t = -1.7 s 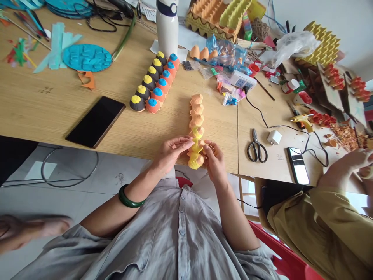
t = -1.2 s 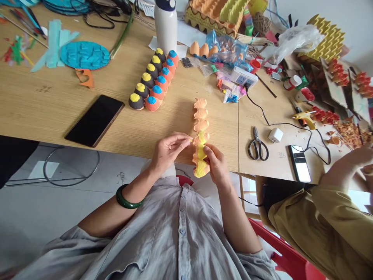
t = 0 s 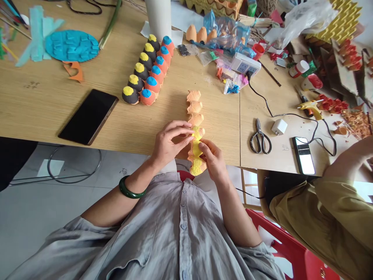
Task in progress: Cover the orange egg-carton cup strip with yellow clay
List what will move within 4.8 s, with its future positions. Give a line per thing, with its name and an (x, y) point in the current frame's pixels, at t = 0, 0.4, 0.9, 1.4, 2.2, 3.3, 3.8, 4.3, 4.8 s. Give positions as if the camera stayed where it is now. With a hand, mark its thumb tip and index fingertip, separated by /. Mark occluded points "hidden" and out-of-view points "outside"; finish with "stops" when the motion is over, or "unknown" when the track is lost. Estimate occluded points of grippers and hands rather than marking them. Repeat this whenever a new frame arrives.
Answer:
orange egg-carton strip partly covered in yellow clay: (196, 127) (196, 127) (195, 126) (195, 124) (197, 131) (194, 136) stops
left hand: (193, 135)/(195, 133) (193, 137)/(193, 134) (187, 128)/(185, 128) (196, 136)/(192, 138) (193, 138)/(193, 146) (195, 149)/(191, 148) (192, 149)/(194, 149) (198, 149)/(194, 148) (197, 148)/(195, 155)
right hand: (199, 141)/(195, 141) (199, 141)/(195, 141) (198, 140)/(195, 142) (198, 144)/(194, 140) (197, 144)/(191, 144) (201, 140)/(199, 152) (201, 140)/(197, 151) (199, 140)/(196, 151) (204, 140)/(203, 154)

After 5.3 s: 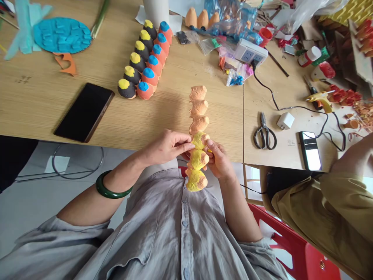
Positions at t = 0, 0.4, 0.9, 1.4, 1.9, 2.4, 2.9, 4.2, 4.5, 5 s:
orange egg-carton strip partly covered in yellow clay: (199, 132) (200, 134) (207, 134) (204, 135) (205, 133) (208, 130) (205, 134) (192, 106) (191, 107) (194, 107)
left hand: (200, 148)/(189, 155) (201, 141)/(196, 150) (205, 150)/(200, 152) (205, 151)/(199, 149) (205, 144)/(198, 150) (200, 141)/(198, 147) (199, 149)/(193, 143) (199, 125)/(192, 119) (196, 125)/(185, 108) (208, 139)/(211, 135)
right hand: (207, 138)/(206, 151) (208, 140)/(206, 152) (212, 141)/(209, 152) (206, 141)/(204, 152) (210, 140)/(207, 152) (215, 137)/(213, 154) (210, 140)/(209, 155) (215, 137)/(215, 134) (214, 137)/(213, 136) (213, 135)/(207, 143)

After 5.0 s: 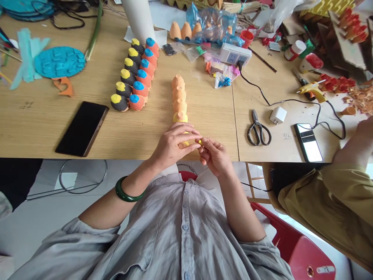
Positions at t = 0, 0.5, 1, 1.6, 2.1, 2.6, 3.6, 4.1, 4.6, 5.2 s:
left hand: (199, 141)/(202, 137) (199, 143)/(200, 140) (197, 141)/(200, 135) (197, 144)/(200, 142) (198, 143)/(198, 142) (194, 137)/(195, 139) (213, 157)/(211, 168) unknown
right hand: (202, 137)/(199, 145) (200, 139)/(200, 150) (200, 138)/(198, 148) (200, 138)/(199, 150) (198, 139)/(196, 149) (201, 139)/(200, 135) unknown

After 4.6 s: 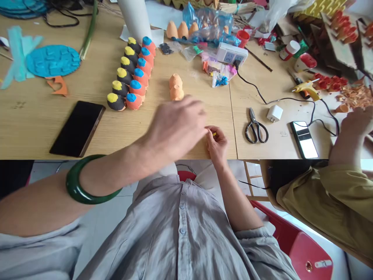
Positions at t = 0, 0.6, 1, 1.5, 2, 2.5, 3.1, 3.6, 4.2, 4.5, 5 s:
orange egg-carton strip partly covered in yellow clay: (177, 107) (180, 109) (189, 109) (199, 113) (196, 116) (197, 121) (188, 121) (182, 126) (180, 128) (178, 130) (170, 128)
small piece of yellow clay: hidden hidden hidden hidden hidden hidden (209, 152) (207, 153) (205, 157) (204, 158) (203, 161)
left hand: (207, 136)/(206, 129) (189, 146)/(171, 113) (187, 148)/(171, 118) (182, 151)/(175, 123) (189, 164)/(178, 127) (181, 145)/(188, 137) (188, 151)/(184, 137) (190, 154)/(184, 142) (188, 148)/(182, 142) (188, 148)/(185, 140) (182, 147)/(179, 141)

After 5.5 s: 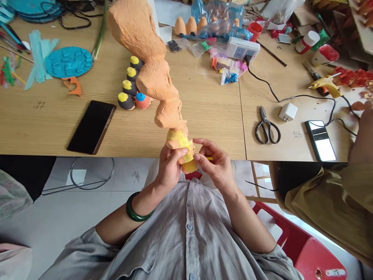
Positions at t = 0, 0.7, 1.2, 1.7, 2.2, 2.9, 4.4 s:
orange egg-carton strip partly covered in yellow clay: (175, 128) (179, 129) (188, 132) (189, 111) (187, 69) (183, 66) (188, 66)
small piece of yellow clay: (209, 158) hidden hidden (214, 135) hidden hidden hidden
left hand: (187, 147)/(185, 139) (189, 147)/(187, 137) (193, 154)/(195, 142) (190, 133)/(196, 124) (194, 88)/(194, 88) (189, 83)/(189, 83) (194, 86)/(193, 83)
right hand: (192, 153)/(191, 143) (196, 152)/(191, 150) (195, 152)/(203, 159) (206, 119)/(199, 131) (205, 73)/(198, 89) (191, 79)/(195, 96) (192, 80)/(193, 96)

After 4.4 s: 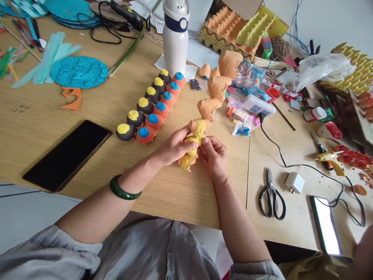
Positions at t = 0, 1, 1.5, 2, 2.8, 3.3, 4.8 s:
left hand: (205, 145)/(204, 135) (205, 147)/(204, 136) (202, 143)/(204, 136) (197, 142)/(201, 139) (199, 152)/(205, 137) (202, 153)/(206, 135) (200, 142)/(204, 131)
right hand: (205, 137)/(201, 147) (206, 139)/(203, 155) (207, 138)/(206, 154) (204, 140)/(204, 155) (204, 138)/(208, 154) (206, 138)/(206, 154) (214, 134)/(203, 137)

